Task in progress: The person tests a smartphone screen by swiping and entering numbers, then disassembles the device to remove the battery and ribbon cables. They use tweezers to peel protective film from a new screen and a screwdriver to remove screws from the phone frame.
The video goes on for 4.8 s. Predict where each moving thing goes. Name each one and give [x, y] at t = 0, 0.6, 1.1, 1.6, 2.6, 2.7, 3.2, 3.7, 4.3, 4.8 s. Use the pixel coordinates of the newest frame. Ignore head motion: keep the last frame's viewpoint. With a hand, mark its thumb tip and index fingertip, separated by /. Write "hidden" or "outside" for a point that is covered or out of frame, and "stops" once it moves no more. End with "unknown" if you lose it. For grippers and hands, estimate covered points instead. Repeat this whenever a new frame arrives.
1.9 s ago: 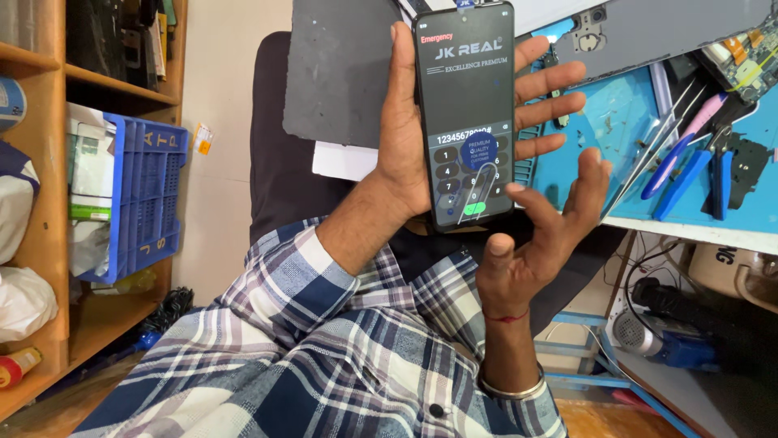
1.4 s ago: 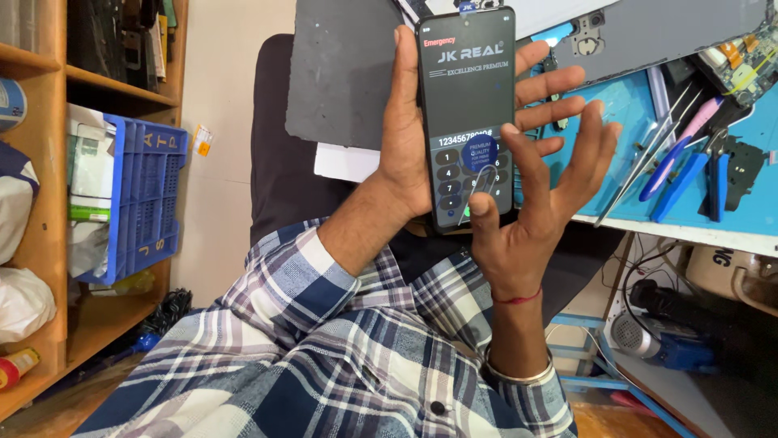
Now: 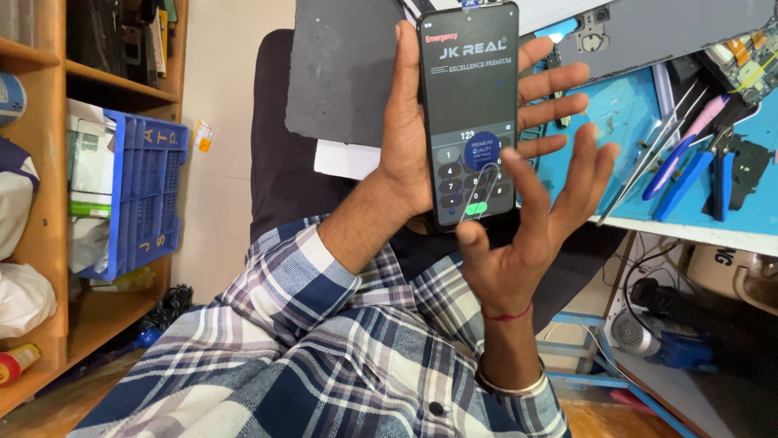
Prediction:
right hand: [454, 229]/[495, 157] [492, 235]/[504, 162] [472, 248]/[489, 183] [440, 271]/[467, 201] [472, 215]/[511, 132] [470, 213]/[509, 133] [465, 213]/[507, 134] [484, 235]/[513, 174] [475, 218]/[501, 151] [458, 227]/[484, 151]

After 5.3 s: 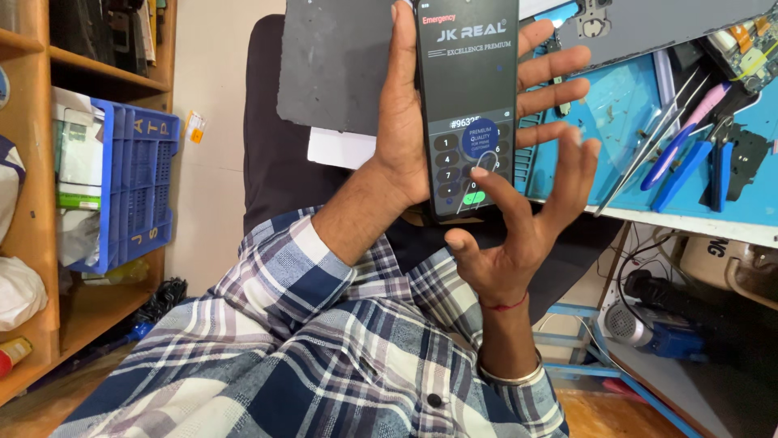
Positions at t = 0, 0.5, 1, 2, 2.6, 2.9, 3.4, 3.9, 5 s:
right hand: [449, 239]/[478, 177] [456, 261]/[492, 194] [416, 237]/[450, 172] [418, 236]/[450, 175] [431, 249]/[462, 195] [468, 233]/[497, 186] [451, 230]/[483, 172] [402, 244]/[445, 180] [460, 214]/[497, 136]

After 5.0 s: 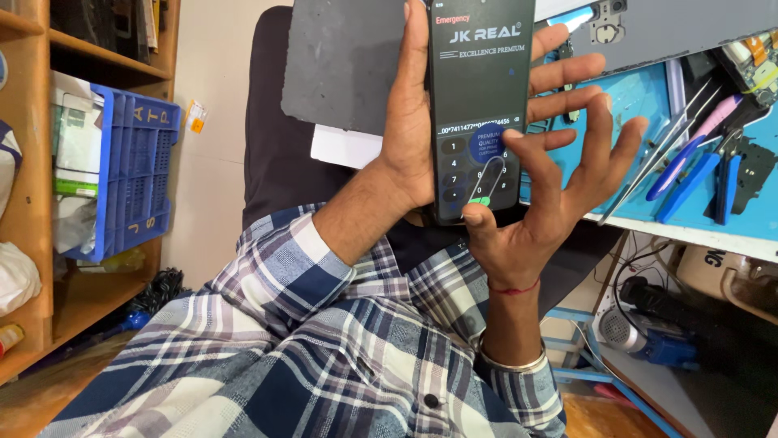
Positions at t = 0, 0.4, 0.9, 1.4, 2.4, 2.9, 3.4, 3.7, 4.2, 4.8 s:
smartphone chassis with green circuit board: [479, 108] [483, 106] [483, 108] [480, 108] [480, 108] [481, 107] [484, 104] [493, 115] [536, 108] [512, 134]
teal-backed display with orange ribbon cable: [479, 108] [483, 106] [483, 108] [480, 108] [480, 108] [481, 107] [484, 104] [493, 115] [536, 108] [504, 125]
left hand: [402, 22]/[563, 28] [408, 21]/[555, 34] [409, 20]/[552, 32] [404, 17]/[555, 35] [404, 21]/[553, 37] [406, 18]/[556, 35] [404, 19]/[556, 31] [412, 17]/[575, 34] [503, 115]/[541, 71] [527, 147]/[530, 77]
right hand: [468, 217]/[506, 139] [434, 225]/[470, 149] [458, 247]/[479, 191] [489, 204]/[513, 119] [478, 201]/[568, 151] [519, 193]/[580, 155] [533, 181]/[567, 143] [514, 167]/[527, 133] [529, 174]/[556, 188] [573, 181]/[556, 183]

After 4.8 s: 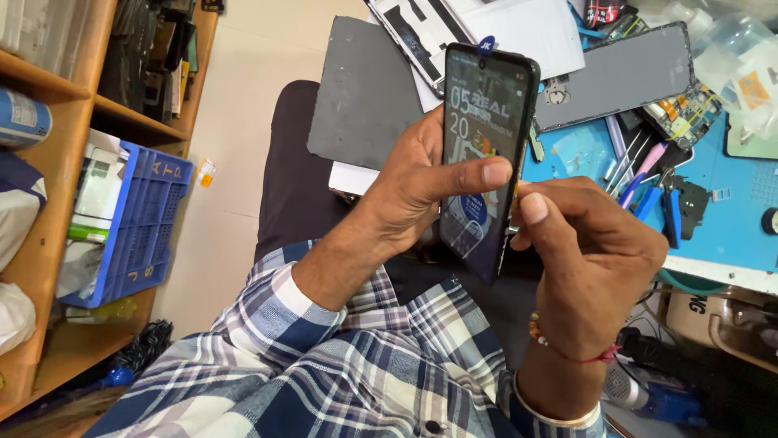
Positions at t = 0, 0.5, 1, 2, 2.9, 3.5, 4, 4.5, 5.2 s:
smartphone chassis with green circuit board: [489, 164] [490, 162] [485, 164] [438, 155] [447, 194] [449, 202] [449, 210] [449, 212] [442, 217]
silver vivo battery: hidden hidden hidden [452, 160] [428, 242] [417, 257] [418, 256] [427, 252] [425, 250]
left hand: [498, 171]/[500, 125] [497, 172]/[500, 126] [494, 172]/[496, 127] [434, 164]/[462, 46] [468, 220]/[497, 110] [468, 227]/[497, 122] [470, 228]/[508, 137] [469, 223]/[511, 141] [461, 217]/[513, 175]
right hand: [535, 196]/[524, 200] [525, 194]/[523, 199] [522, 192]/[517, 199] [429, 216]/[447, 197] [482, 179]/[490, 152] [477, 192]/[491, 163] [477, 194]/[495, 174] [480, 196]/[499, 183] [477, 201]/[502, 193]

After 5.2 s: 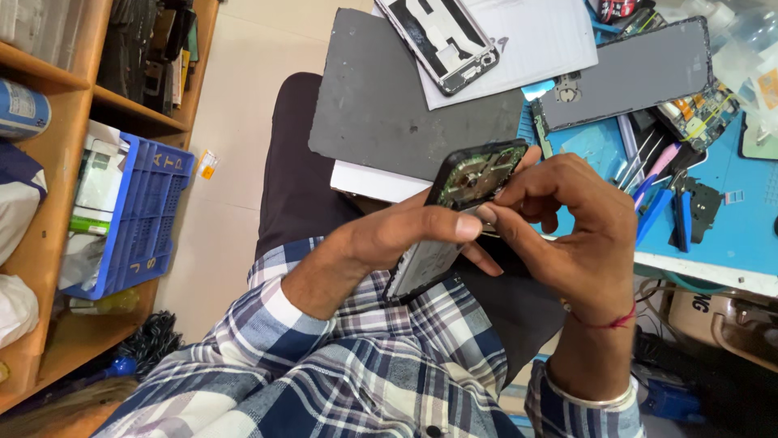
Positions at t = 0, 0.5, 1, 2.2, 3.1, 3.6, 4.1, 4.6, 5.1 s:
smartphone chassis with green circuit board: [450, 221] [447, 200] [441, 195] [423, 179] [448, 201] [450, 210] [455, 192] [466, 170] [471, 165]
silver vivo battery: [433, 257] [443, 225] [440, 215] [569, 171] [572, 163] stops
left hand: [470, 224]/[523, 180] [433, 162]/[519, 142] [431, 166]/[507, 117] [376, 110]/[495, 111] [453, 174]/[509, 143] [463, 170]/[486, 211] [446, 158]/[513, 136] [462, 187]/[518, 104] [420, 158]/[500, 107]
right hand: [486, 207]/[512, 199] [486, 207]/[506, 194] [470, 210]/[484, 196] [598, 171]/[607, 169] [464, 187]/[471, 174] [465, 192]/[484, 192] [473, 219]/[525, 194] [412, 263]/[532, 198] [428, 260]/[540, 207]

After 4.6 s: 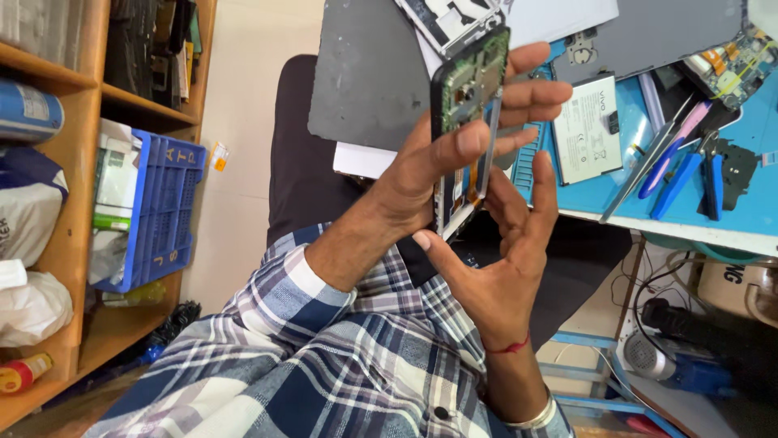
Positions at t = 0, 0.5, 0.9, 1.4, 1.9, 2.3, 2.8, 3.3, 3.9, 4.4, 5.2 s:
smartphone chassis with green circuit board: [468, 136] [474, 132] [682, 132] [481, 115] [474, 111] [488, 108] stops
teal-backed display with orange ribbon cable: hidden [429, 166] [429, 132] [360, 108] [387, 121] [440, 131] [420, 174] [440, 239] [494, 250] [442, 325] [438, 337]
left hand: [462, 151]/[523, 62] [417, 125]/[504, 69] [393, 95]/[478, 47] [267, 51]/[400, 13] [298, 40]/[427, 24] [396, 57]/[478, 33] [420, 282]/[403, 54] [478, 345]/[424, 173] [490, 337]/[477, 210] [419, 292]/[454, 215] [466, 255]/[469, 262]
right hand: [419, 241]/[542, 164] [435, 236]/[551, 172] [599, 196]/[726, 140] [468, 180]/[541, 132] [460, 178]/[522, 112] [431, 244]/[499, 184] [507, 200]/[507, 160] [512, 194]/[479, 159] [584, 167]/[552, 160] [491, 252]/[474, 247] [491, 269]/[484, 267]

